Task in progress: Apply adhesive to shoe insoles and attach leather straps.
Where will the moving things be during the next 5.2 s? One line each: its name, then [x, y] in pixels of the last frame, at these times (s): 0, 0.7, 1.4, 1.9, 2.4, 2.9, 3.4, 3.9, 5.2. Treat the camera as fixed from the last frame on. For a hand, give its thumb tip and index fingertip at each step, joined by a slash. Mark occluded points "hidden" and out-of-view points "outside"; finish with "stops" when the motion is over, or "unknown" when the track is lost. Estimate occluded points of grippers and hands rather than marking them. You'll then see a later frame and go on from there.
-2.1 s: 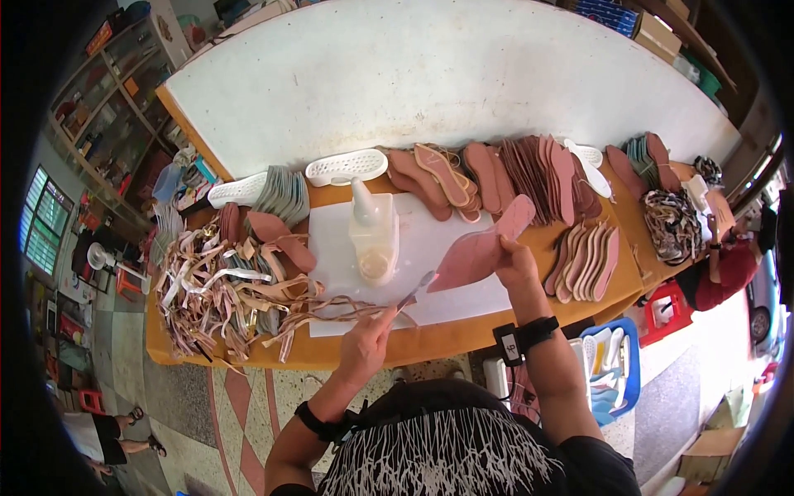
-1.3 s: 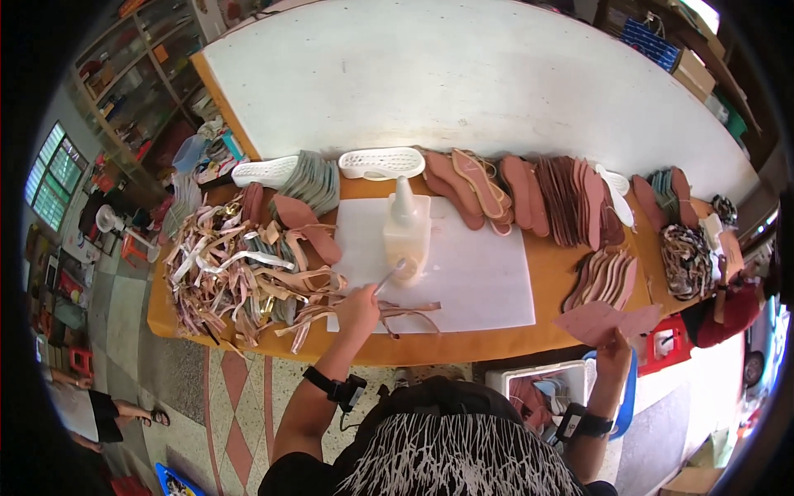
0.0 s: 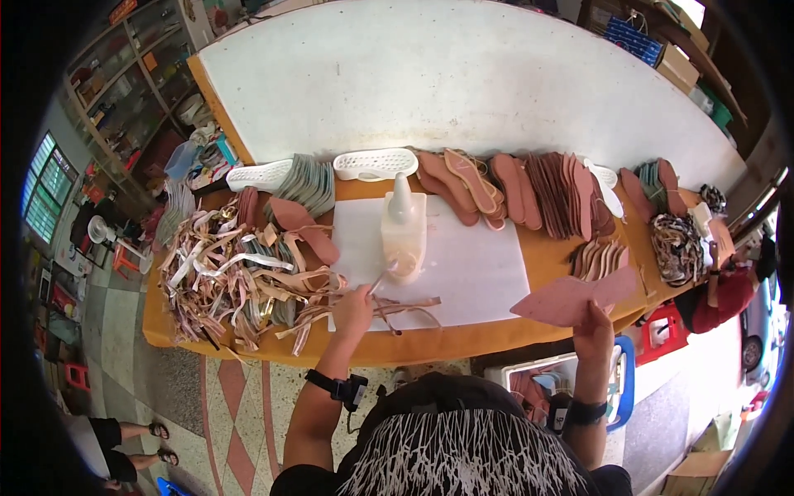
pink pointed insole: [577, 298] [568, 298] [543, 283] [531, 273] [531, 269] [524, 265] [577, 286] [603, 315] [530, 289]
glue brush: [380, 279] [395, 268] [386, 269] [480, 267] [480, 270] [454, 281] [381, 277] [400, 260] [379, 274]
left hand: [367, 296]/[369, 286] [382, 287]/[384, 277] [365, 296]/[369, 284] [432, 295]/[441, 279] [430, 298]/[440, 282] [411, 311]/[419, 295] [364, 298]/[364, 287] [399, 277]/[400, 263] [509, 321]/[502, 318]
right hand: [595, 302]/[596, 293] [585, 302]/[587, 294] [562, 287]/[564, 276] [545, 272]/[542, 262] [550, 267]/[545, 257] [545, 265]/[547, 265] [590, 294]/[594, 288] [612, 321]/[617, 313] [543, 286]/[538, 279]

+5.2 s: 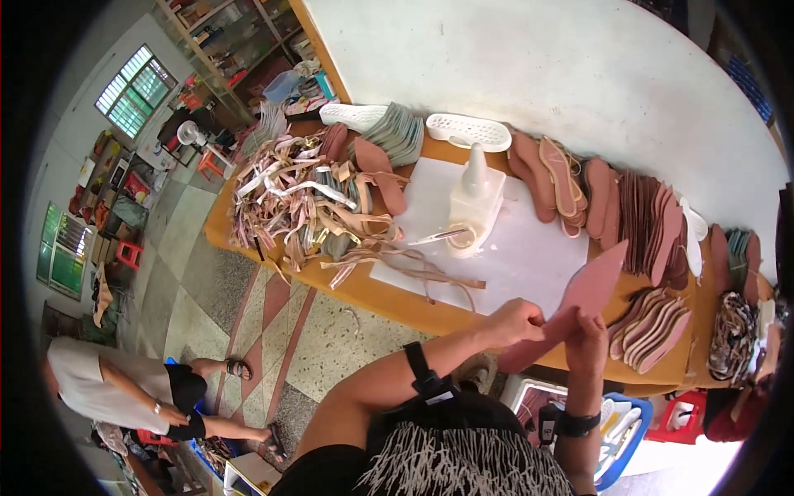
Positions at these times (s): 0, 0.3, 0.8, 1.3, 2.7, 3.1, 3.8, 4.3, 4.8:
pink pointed insole: [573, 310] [622, 363] [596, 394] [604, 407] [526, 273] [526, 276] [529, 283] [540, 285] [544, 293]
thin tan leather strap: [447, 279] [447, 279] [447, 279] [450, 275] [528, 225] [531, 227] [538, 238] [552, 245] [563, 259]
left hand: [538, 334]/[534, 328] [459, 300]/[459, 297] [470, 280]/[466, 278] [484, 285]/[479, 283] [513, 228]/[515, 220] [519, 228]/[522, 220] [531, 242]/[532, 238] [536, 240]/[541, 242] [544, 254]/[542, 252]
right hand: [587, 313]/[585, 303] [635, 362]/[636, 352] [607, 400]/[617, 383] [613, 415]/[623, 396] [527, 290]/[527, 277] [526, 293]/[528, 281] [526, 299]/[531, 285] [540, 301]/[541, 289] [544, 307]/[547, 296]

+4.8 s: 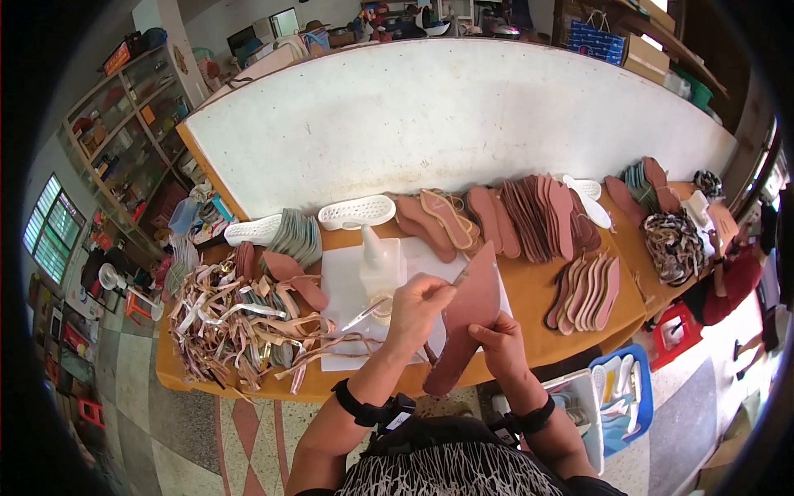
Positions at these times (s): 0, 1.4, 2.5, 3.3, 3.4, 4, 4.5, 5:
pink pointed insole: [468, 317] [485, 319] [488, 328] [509, 324] [508, 326] [509, 326] [512, 330] [522, 328]
thin tan leather strap: [453, 285] [463, 307] [462, 329] [486, 324] [485, 324] [489, 324] [494, 325] [494, 340]
left hand: [451, 288]/[449, 288] [462, 308]/[461, 308] [480, 286]/[478, 290] [484, 321]/[484, 323] [485, 322]/[483, 325] [491, 328]/[486, 333] [501, 320]/[499, 330] [489, 335]/[493, 333]
right hand: [474, 327]/[472, 319] [492, 330]/[491, 319] [496, 337]/[495, 329] [517, 331]/[516, 321] [516, 330]/[515, 321] [516, 333]/[518, 323] [521, 335]/[520, 324] [532, 330]/[532, 321]

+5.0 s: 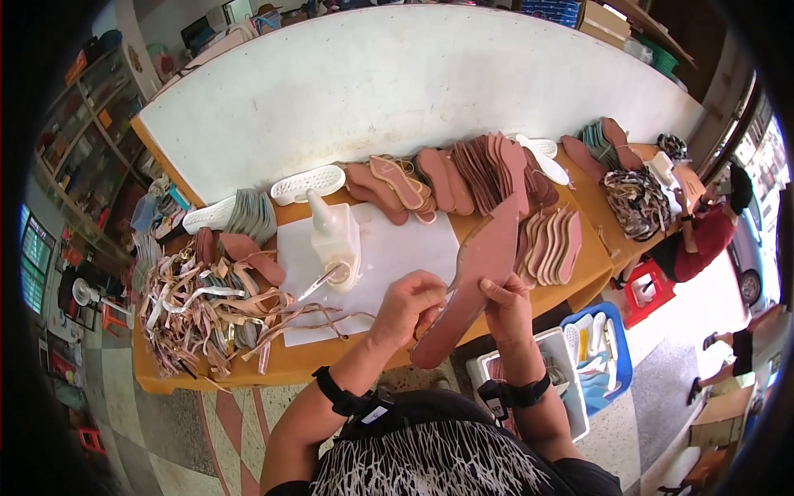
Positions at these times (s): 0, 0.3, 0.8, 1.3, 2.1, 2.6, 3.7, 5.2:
pink pointed insole: [475, 279] [477, 281] [477, 280] [473, 279] [487, 264] [487, 262] [526, 267] [525, 267]
thin tan leather strap: [447, 293] [449, 293] [451, 293] [453, 290] [463, 282] [456, 291] [453, 299] [453, 276]
right hand: [486, 280]/[485, 271] [487, 282]/[487, 271] [486, 282]/[487, 273] [482, 281]/[482, 270] [474, 281]/[470, 277] [472, 276]/[473, 271] [514, 266]/[515, 261] [521, 255]/[520, 254]

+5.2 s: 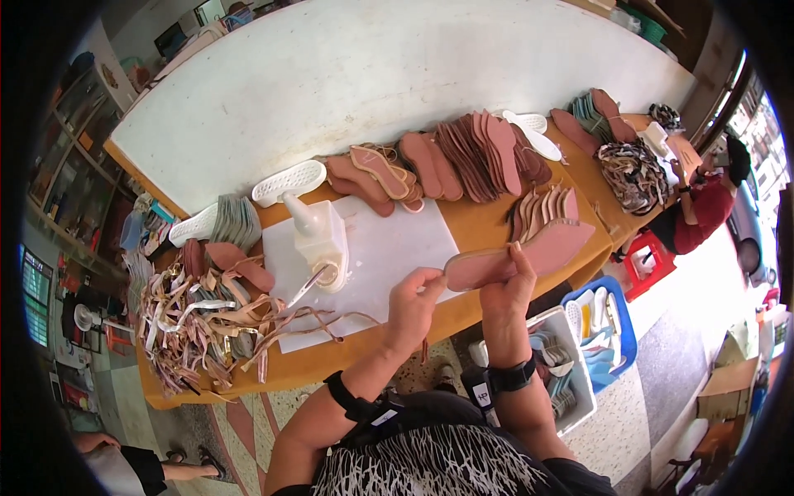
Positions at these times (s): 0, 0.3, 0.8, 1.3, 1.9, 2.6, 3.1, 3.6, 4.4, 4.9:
pink pointed insole: [521, 258] [507, 255] [459, 287] [454, 316] [447, 309] [426, 299] [419, 291] [430, 287] [442, 290] [452, 286]
thin tan leather strap: [444, 273] [436, 258] [417, 262] [415, 257] [429, 244] [435, 230] [434, 244] [441, 239] [448, 246] [453, 258]
left hand: [444, 278]/[443, 279] [436, 265]/[434, 266] [414, 266]/[416, 256] [398, 266]/[405, 255] [414, 259]/[416, 256] [425, 254]/[430, 245] [431, 250]/[433, 240] [435, 248]/[433, 242] [432, 265]/[439, 254] [435, 276]/[446, 265]
right hand: [516, 245]/[515, 244] [497, 256]/[488, 254] [434, 276]/[428, 259] [426, 272]/[421, 253] [446, 241]/[446, 230] [451, 215]/[449, 214] [462, 212]/[459, 214] [451, 240]/[441, 233] [471, 233]/[456, 233] [471, 241]/[471, 238]

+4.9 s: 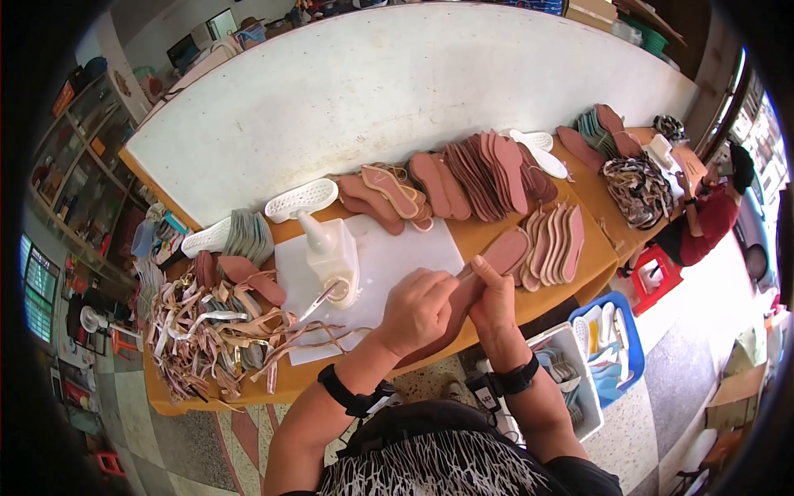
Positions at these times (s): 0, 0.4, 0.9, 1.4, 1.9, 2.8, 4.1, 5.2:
pink pointed insole: [459, 301] [457, 308] [453, 307] [456, 313] [454, 318] [472, 322] [542, 303] [547, 310]
thin tan leather strap: [460, 275] [464, 279] [457, 276] [456, 286] [455, 296] [464, 321] [536, 290] [543, 298]
left hand: [443, 292]/[454, 282] [458, 277]/[453, 280] [451, 279]/[449, 278] [450, 287]/[443, 288] [445, 305]/[438, 303] [439, 334]/[433, 331] [342, 361]/[343, 350] [231, 331]/[229, 330]
right hand: [477, 258]/[477, 256] [479, 264]/[480, 259] [465, 268]/[458, 266] [463, 276]/[462, 273] [475, 271]/[472, 268] [505, 313]/[510, 293] [545, 294]/[538, 289] [550, 304]/[543, 300]

